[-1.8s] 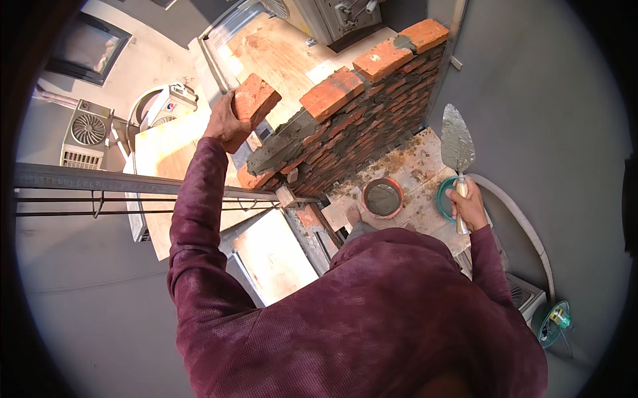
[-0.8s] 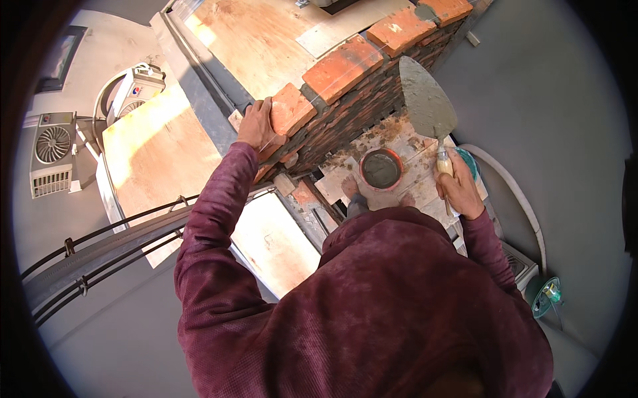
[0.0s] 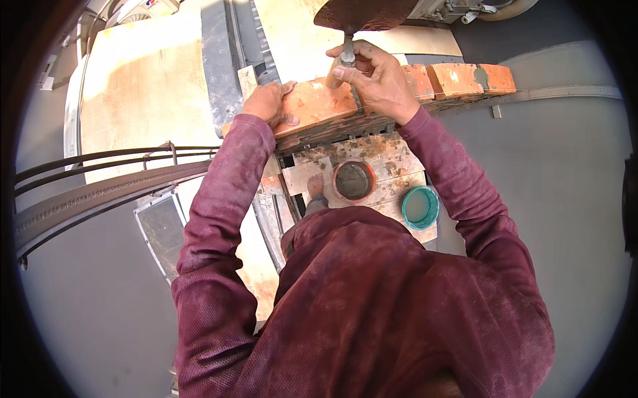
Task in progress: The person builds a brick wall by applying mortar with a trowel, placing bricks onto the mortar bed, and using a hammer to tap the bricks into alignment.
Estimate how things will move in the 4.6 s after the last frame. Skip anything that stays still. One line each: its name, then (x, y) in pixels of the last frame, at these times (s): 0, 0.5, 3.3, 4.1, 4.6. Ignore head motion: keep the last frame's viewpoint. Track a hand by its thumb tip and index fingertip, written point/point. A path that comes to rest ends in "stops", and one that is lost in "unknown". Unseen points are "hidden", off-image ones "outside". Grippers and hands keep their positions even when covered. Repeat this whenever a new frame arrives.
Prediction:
wooden-handled steel trowel: (359, 20) (394, 41) hidden (425, 196) (385, 210)
left hand: (291, 120)/(292, 82) (294, 128)/(296, 88) (340, 131)/(311, 109) (350, 258)/(331, 247) (334, 267)/(326, 258)
right hand: (338, 73)/(335, 59) (347, 82)/(344, 66) (426, 77)/(420, 69) (436, 222)/(438, 208) (394, 236)/(397, 224)

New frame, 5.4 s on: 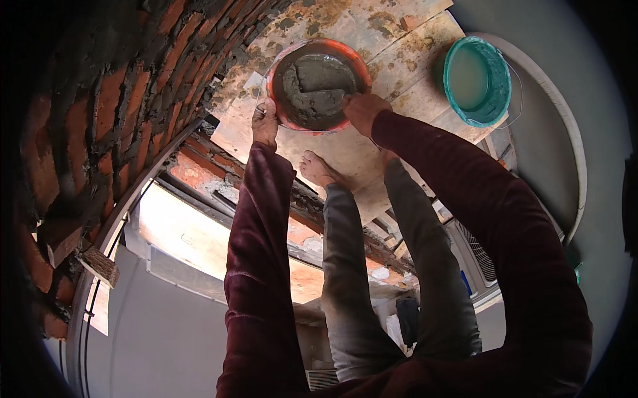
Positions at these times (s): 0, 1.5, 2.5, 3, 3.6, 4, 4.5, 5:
wooden-handled steel trowel: (324, 100) outside hidden hidden hidden hidden hidden hidden
orange mortar bucket: (318, 86) hidden hidden outside outside outside outside outside
left hand: (268, 98)/(275, 108) (199, 397)/(217, 361) outside/(193, 383) outside/(228, 366) (204, 397)/(205, 363) outside/(235, 377) outside/(234, 384) outside/(242, 385)
right hand: (356, 113)/(352, 106) outside unknown

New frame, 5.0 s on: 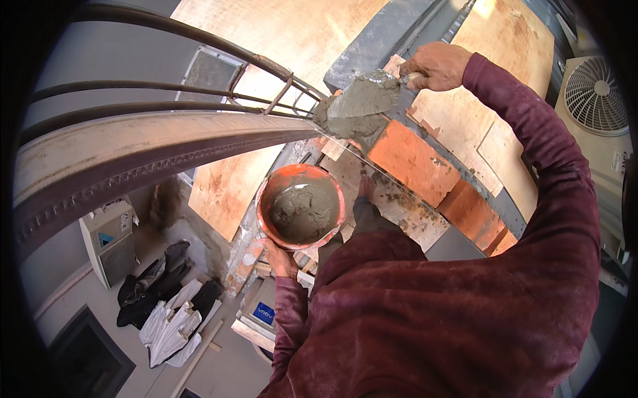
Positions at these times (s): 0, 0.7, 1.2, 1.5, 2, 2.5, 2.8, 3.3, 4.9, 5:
wooden-handled steel trowel: (371, 95) (370, 88) (372, 97) (369, 100) (382, 94) (359, 82) (382, 82) (441, 103) (354, 211) (360, 215)
orange mortar bucket: (301, 206) (299, 214) (296, 208) (299, 206) (300, 214) (297, 213) (299, 211) (300, 208) (347, 209) (355, 213)
left hand: (258, 237)/(273, 226) (256, 245)/(269, 234) (254, 239)/(268, 229) (256, 238)/(270, 227) (258, 245)/(273, 234) (256, 246)/(270, 233) (259, 239)/(272, 229) (258, 232)/(273, 223) (318, 196)/(313, 193) (329, 190)/(325, 186)
right hand: (416, 86)/(411, 73) (406, 61)/(393, 56) (418, 85)/(408, 74) (414, 86)/(406, 74) (424, 84)/(418, 75) (407, 80)/(397, 71) (445, 97)/(430, 83) (491, 184)/(496, 168) (357, 255)/(362, 251) (351, 251)/(357, 248)

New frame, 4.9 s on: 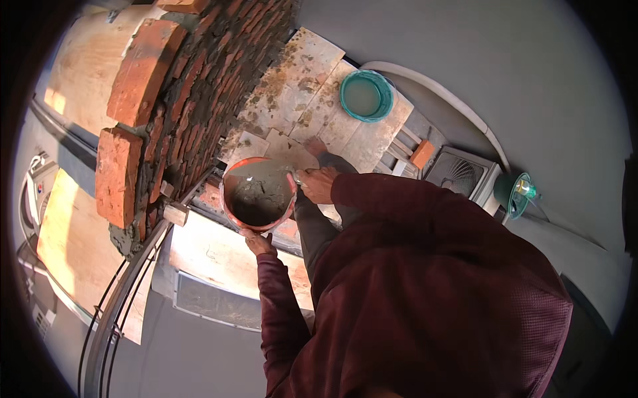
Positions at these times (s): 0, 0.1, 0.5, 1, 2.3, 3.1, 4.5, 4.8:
wooden-handled steel trowel: (274, 173) (281, 164) (368, 169) (326, 162) (309, 133) stops
orange mortar bucket: (257, 194) (265, 181) (297, 134) (298, 122) (301, 132) stops
orange clay brick: (422, 153) (422, 153) (422, 153) (422, 153) (433, 170) (329, 211) (374, 193) (373, 193)
metal brick hammer: hidden hidden (253, 212) (253, 212) (253, 212) (253, 212) (352, 225) (365, 224)
left hand: (244, 227)/(255, 221) (240, 213)/(248, 206) (274, 154)/(279, 152) (271, 141)/(280, 140) (372, 211)/(368, 210) (329, 231)/(320, 227) (383, 211)/(381, 209) (382, 215)/(382, 211)
right hand: (320, 180)/(319, 170) (314, 188)/(315, 176) (367, 197)/(369, 192) (336, 186)/(335, 180) (428, 168)/(430, 172) (330, 213)/(334, 205) (348, 218)/(346, 210) (361, 220)/(356, 213)

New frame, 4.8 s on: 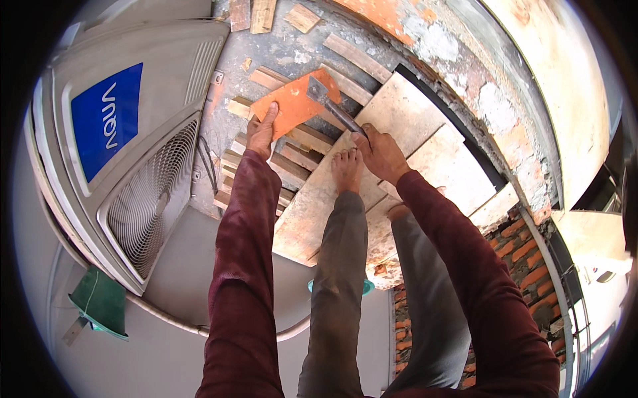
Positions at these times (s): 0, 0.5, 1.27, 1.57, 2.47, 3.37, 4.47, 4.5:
orange clay brick: (292, 103) (255, 119) (332, 219) outside hidden (565, 374) stops
metal brick hammer: (336, 109) (321, 115) (493, 112) stops
left hand: (273, 105)/(274, 103) (248, 115)/(250, 119) (307, 213)/(329, 204) (472, 367)/(471, 356) (554, 397)/(559, 359) (472, 393)/(485, 353) (519, 388)/(543, 343) (520, 389)/(544, 343)
right hand: (355, 134)/(364, 135) (340, 145)/(350, 145) (472, 167)/(489, 138) outside (565, 376)/(569, 369) (562, 367)/(566, 361) (558, 376)/(571, 362) (557, 375)/(571, 361)

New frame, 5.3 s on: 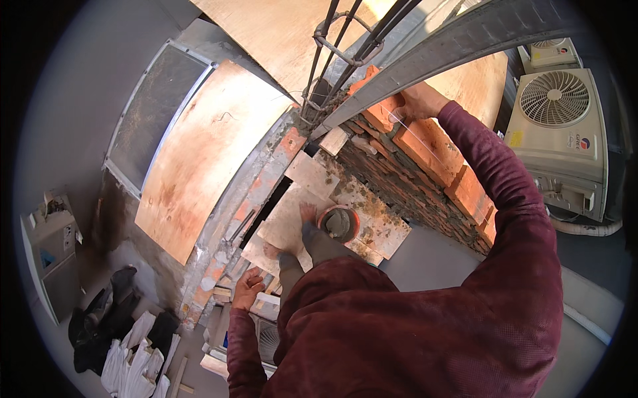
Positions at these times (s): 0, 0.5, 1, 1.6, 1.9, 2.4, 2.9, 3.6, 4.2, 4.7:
wooden-handled steel trowel: (337, 225) (337, 225) (337, 225) (337, 225) (337, 225) (337, 225) (341, 227) (464, 138) (415, 88) (435, 205)
left hand: (263, 286)/(258, 270) (266, 292)/(261, 275) (269, 293)/(262, 276) (264, 282)/(259, 266) (261, 279)/(261, 264) (264, 317)/(264, 300) (269, 309)/(267, 291) (362, 147)/(374, 112) (356, 145)/(367, 107) (330, 129)/(362, 107)
right hand: (398, 117)/(386, 78) (403, 119)/(384, 80) (403, 115)/(390, 89) (396, 113)/(368, 78) (426, 97)/(426, 63) (345, 255)/(344, 255) (324, 242)/(328, 242) (470, 217)/(484, 191) (443, 152)/(442, 127) (442, 254)/(446, 234)

